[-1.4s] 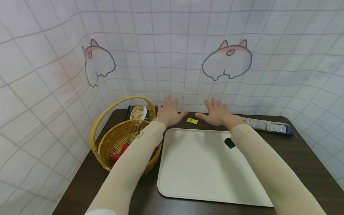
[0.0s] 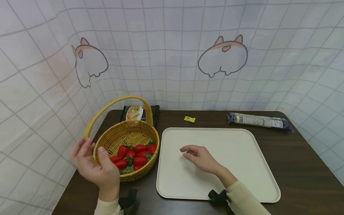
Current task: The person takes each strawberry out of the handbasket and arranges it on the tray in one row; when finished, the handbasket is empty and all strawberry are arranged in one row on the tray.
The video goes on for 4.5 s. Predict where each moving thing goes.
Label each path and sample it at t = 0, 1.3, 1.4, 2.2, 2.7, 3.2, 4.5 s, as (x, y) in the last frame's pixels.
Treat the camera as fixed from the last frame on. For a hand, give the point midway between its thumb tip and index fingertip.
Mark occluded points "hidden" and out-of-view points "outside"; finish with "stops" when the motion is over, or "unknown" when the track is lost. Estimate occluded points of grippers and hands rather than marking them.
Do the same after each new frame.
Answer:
red strawberry: (142, 155) hidden hidden hidden hidden (140, 162) (165, 144)
left hand: (99, 141) (101, 148) (101, 149) (102, 151) (101, 151) (100, 150) (102, 147)
right hand: (181, 150) (132, 151) (132, 153) (136, 155) (138, 161) (139, 159) (165, 141)

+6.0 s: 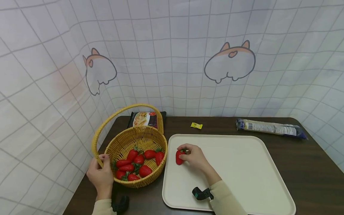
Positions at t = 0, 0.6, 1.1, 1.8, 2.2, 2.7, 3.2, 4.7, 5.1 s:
red strawberry: (180, 157) (177, 157) (174, 159) (172, 159) stops
right hand: (178, 151) (177, 151) (174, 153) (173, 153) (174, 151) (183, 140) (168, 142) (142, 165) (143, 167)

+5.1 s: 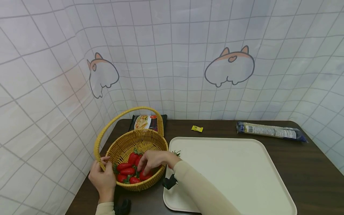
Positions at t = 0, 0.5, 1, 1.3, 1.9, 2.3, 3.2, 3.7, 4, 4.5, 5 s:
red strawberry: (145, 175) (143, 175) (143, 175) (142, 176) (140, 170) (145, 158) (185, 149) (190, 154) (190, 159) (188, 160) (186, 160)
right hand: (143, 170) (143, 175) (143, 175) (142, 175) (137, 167) (145, 154) (182, 144) (188, 150) (188, 154) (186, 155) (184, 156)

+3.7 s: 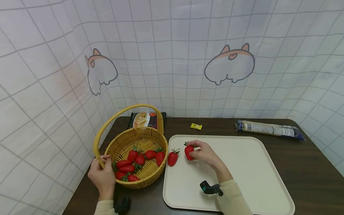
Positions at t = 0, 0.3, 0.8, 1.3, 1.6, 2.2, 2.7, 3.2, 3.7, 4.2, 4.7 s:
red strawberry: (190, 152) (190, 157) (187, 158) (185, 158) (184, 158) stops
right hand: (187, 148) (188, 152) (185, 153) (184, 153) (183, 154) (182, 154) (182, 154) (184, 150) (183, 143) (164, 146) (141, 152)

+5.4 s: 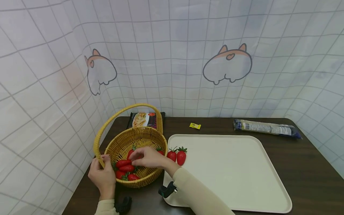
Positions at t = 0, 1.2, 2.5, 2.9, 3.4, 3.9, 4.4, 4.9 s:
red strawberry: (133, 177) (133, 177) (131, 174) (132, 165) (149, 151) (177, 147) (194, 143) (201, 151)
right hand: (133, 159) (133, 171) (131, 171) (131, 160) (149, 146) (177, 137) (192, 136) (198, 143)

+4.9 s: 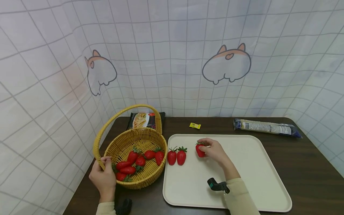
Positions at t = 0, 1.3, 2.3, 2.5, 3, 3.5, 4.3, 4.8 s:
red strawberry: (200, 150) (193, 158) stops
right hand: (197, 143) (191, 153) (189, 152) (191, 149) (192, 141) (166, 144) (142, 147) (142, 150)

